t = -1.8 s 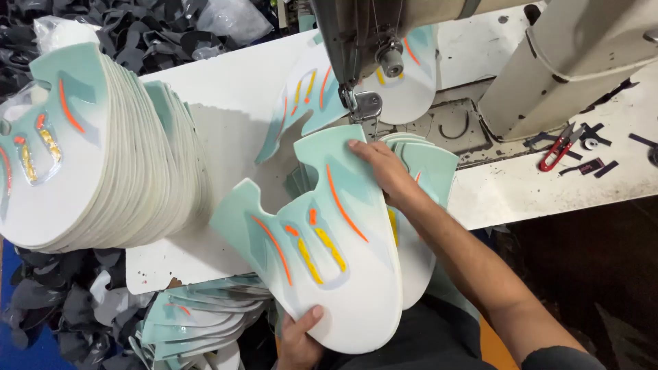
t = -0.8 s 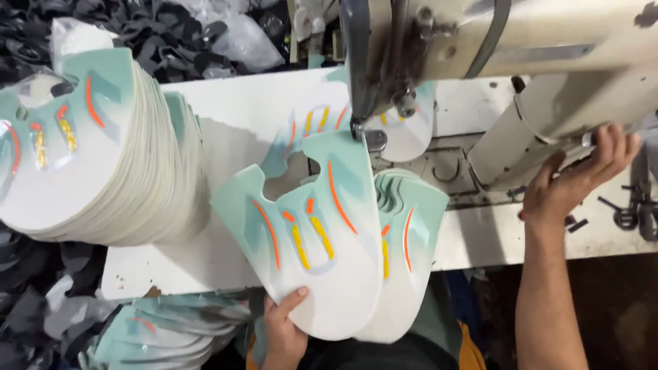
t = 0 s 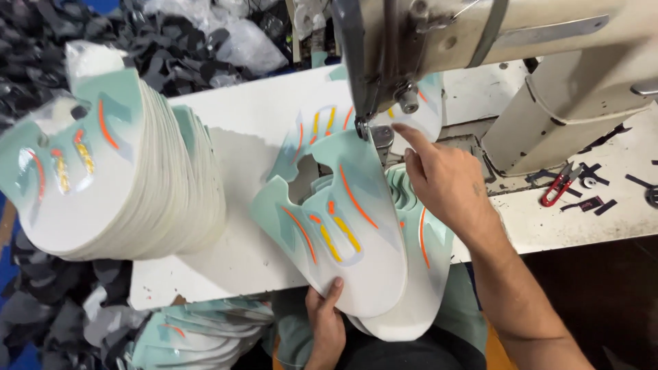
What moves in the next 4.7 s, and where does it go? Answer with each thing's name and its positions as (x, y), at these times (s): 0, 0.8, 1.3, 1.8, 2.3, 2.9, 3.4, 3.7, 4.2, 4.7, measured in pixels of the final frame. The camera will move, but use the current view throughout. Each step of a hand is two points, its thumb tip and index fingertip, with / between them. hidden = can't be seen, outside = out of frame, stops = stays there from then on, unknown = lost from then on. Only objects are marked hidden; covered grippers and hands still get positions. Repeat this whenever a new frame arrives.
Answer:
mint and white shoe upper: (337, 236) (327, 233) (336, 240) (335, 230) (331, 230) (337, 232) (334, 229) (328, 227) (312, 215) (306, 178)
mint and white shoe upper: (324, 121) (324, 121) (324, 121) (324, 121) (324, 121) (313, 122) (330, 78) stops
metal sewing machine lever: (645, 89) (645, 89) (645, 89) (645, 89) (628, 107) (638, 94) (645, 83) (650, 77) stops
left hand: (338, 280)/(333, 265) (330, 277)/(323, 259) (336, 285)/(331, 271) (332, 273)/(329, 255) (329, 272)/(325, 255) (335, 274)/(328, 257) (333, 269)/(326, 253) (321, 271)/(314, 252) (299, 248)/(289, 225) (295, 208)/(281, 188)
right hand: (409, 154)/(397, 131) (349, 264)/(325, 196) (369, 233)/(378, 186) (424, 210)/(414, 176) (582, 103)/(633, 94) (360, 112)/(355, 108) (417, 112)/(404, 122) (373, 178)/(369, 187) (367, 168)/(359, 180) (368, 147)/(360, 160)

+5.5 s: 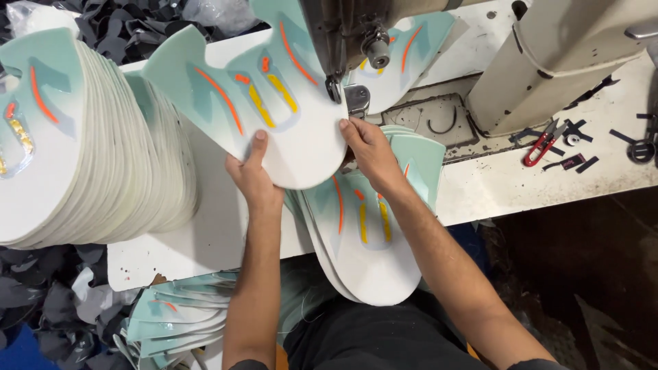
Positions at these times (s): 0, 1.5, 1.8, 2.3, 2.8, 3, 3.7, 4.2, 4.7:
mint and white shoe upper: (271, 100) (265, 136) (286, 156) (276, 146) (273, 128) (271, 114) (280, 88) (281, 63) (291, 70)
metal sewing machine lever: (642, 31) (642, 31) (642, 31) (642, 31) (642, 31) (642, 31) (642, 31) (611, 62) hidden
left hand: (262, 133)/(248, 120) (311, 186)/(306, 173) (254, 239)/(278, 200) (324, 235)/(295, 200) (326, 206)/(294, 178) (324, 188)/(290, 161) (311, 125)/(282, 103) (307, 96)/(281, 76) (366, 260)/(319, 218)
right hand: (343, 120)/(332, 136) (335, 129)/(326, 132) (344, 128)/(332, 129) (343, 128)/(331, 127) (340, 128)/(329, 128) (341, 125)/(330, 129) (348, 125)/(344, 135) (577, 62)/(616, 48) (415, 238)/(445, 204)

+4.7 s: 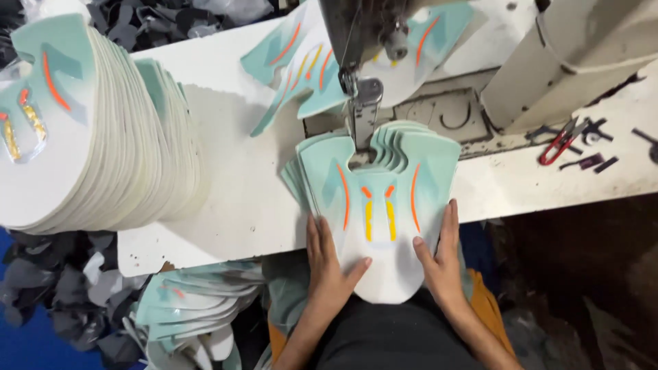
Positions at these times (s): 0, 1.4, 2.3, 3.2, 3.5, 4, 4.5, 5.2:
mint and white shoe upper: (380, 221) (297, 229) (307, 209) (299, 189) (287, 161) (278, 121) (266, 88) (248, 131)
left hand: (368, 261)/(321, 219) (286, 268)/(282, 240) (298, 246)/(293, 224) (279, 217)/(273, 199) (271, 192)/(263, 173) (264, 151)/(250, 134) (256, 120)/(245, 107) (296, 179)/(289, 171)
right hand: (418, 240)/(448, 206) (336, 117)/(329, 138) (475, 63)/(481, 25) (364, 168)/(358, 180) (354, 137)/(356, 156) (351, 129)/(343, 141) (350, 116)/(341, 136) (320, 145)/(317, 141)

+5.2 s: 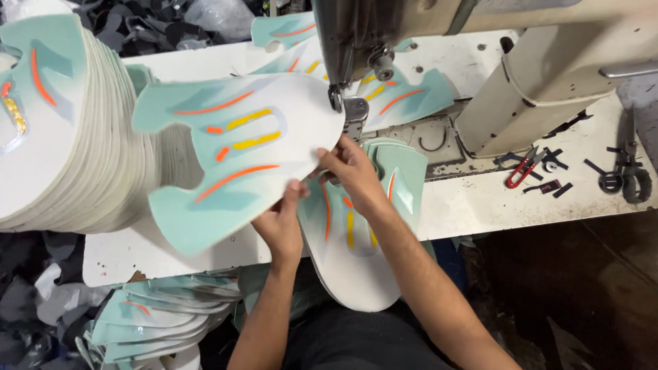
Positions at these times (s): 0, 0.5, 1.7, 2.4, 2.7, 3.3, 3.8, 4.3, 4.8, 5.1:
mint and white shoe upper: (252, 131) (294, 152) (280, 86) (288, 60) (296, 82) (296, 82) (296, 82) (296, 82) (296, 82) (285, 84)
mint and white shoe upper: (361, 229) (361, 229) (361, 229) (361, 229) (361, 229) (319, 243) (305, 237) (298, 215) (298, 213) (305, 202)
metal sewing machine lever: (625, 70) (625, 70) (625, 70) (591, 91) (610, 66) (610, 66) (610, 66) (610, 66) (605, 90) (610, 86)
left hand: (293, 181)/(286, 174) (309, 239)/(286, 206) (316, 127)/(293, 109) (308, 88)/(293, 76) (316, 220)/(274, 200) (304, 265)/(254, 240) (292, 271)/(283, 246) (283, 245)/(279, 223) (284, 240)/(276, 221) (294, 228)/(288, 223)
right hand: (319, 150)/(316, 146) (348, 133)/(339, 136) (347, 137)/(342, 150) (563, 97)/(602, 73) (463, 194)/(479, 167) (375, 240)/(375, 201) (347, 130)/(335, 143) (383, 149)/(375, 141) (555, 93)/(609, 75) (380, 96)/(369, 72)

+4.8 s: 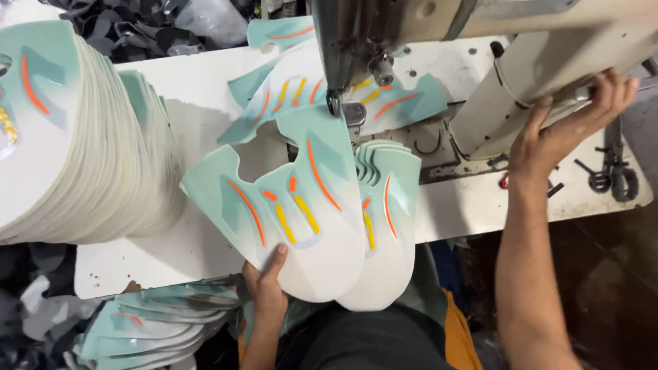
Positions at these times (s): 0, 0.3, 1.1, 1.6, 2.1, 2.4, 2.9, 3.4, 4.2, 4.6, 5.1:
mint and white shoe upper: (291, 92) (281, 89) (267, 76) (267, 76) (267, 76) (267, 76) (267, 76) (267, 76) hidden hidden hidden
mint and white shoe upper: (296, 218) (300, 208) (291, 213) (285, 189) (273, 135) (269, 113) (244, 113) (272, 149) (277, 134) (271, 110) (273, 70)
metal sewing machine lever: (596, 92) (601, 88) (613, 76) stops
left hand: (283, 245)/(274, 227) (292, 233)/(285, 228) (286, 240)/(280, 236) (273, 214)/(266, 194) (263, 162)/(249, 146) (259, 140)/(247, 128) (262, 148)/(252, 136) (307, 197)/(294, 174) (310, 196)/(292, 170) (305, 159)/(285, 133) (298, 114)/(281, 95)
right hand: (546, 95)/(599, 77) (374, 99)/(363, 76) (381, 148)/(363, 155) (341, 149)/(341, 165) (339, 138)/(328, 150) (339, 133)/(326, 153) (336, 130)/(325, 149) (331, 145)/(323, 144) (343, 134)/(340, 151) (341, 134)/(336, 147) (345, 132)/(332, 141)

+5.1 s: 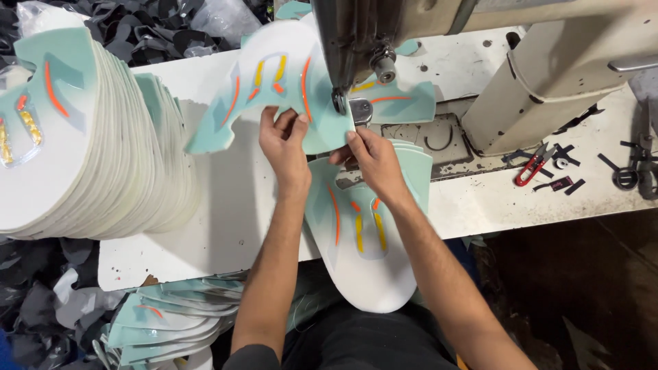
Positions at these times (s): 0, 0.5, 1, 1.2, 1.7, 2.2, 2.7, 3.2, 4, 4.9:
mint and white shoe upper: (270, 74) (268, 48) (298, 89) stops
mint and white shoe upper: (370, 232) (370, 232) (368, 223) (367, 220) (317, 257) (301, 238) (301, 214) (306, 221) (291, 211) (280, 145)
metal sewing machine lever: (631, 64) (595, 92) (607, 85) (613, 82) (627, 73) (627, 73) (603, 99) (632, 71) stops
left hand: (304, 115)/(286, 97) (300, 90)/(284, 73) (343, 241)/(299, 211) (352, 257)/(301, 219) (304, 302)/(292, 272) (292, 287)/(285, 259) (288, 256)/(281, 235) (299, 264)/(292, 244) (272, 239)/(261, 219) (267, 171)/(253, 155)
right hand: (350, 133)/(338, 142) (582, 84)/(611, 72) (407, 227)/(432, 199) (407, 227)/(434, 193) (366, 161)/(351, 164) (348, 130)/(334, 147) (590, 112)/(627, 82) (366, 88)/(364, 80) (355, 184)/(352, 199) (351, 148)/(338, 156)

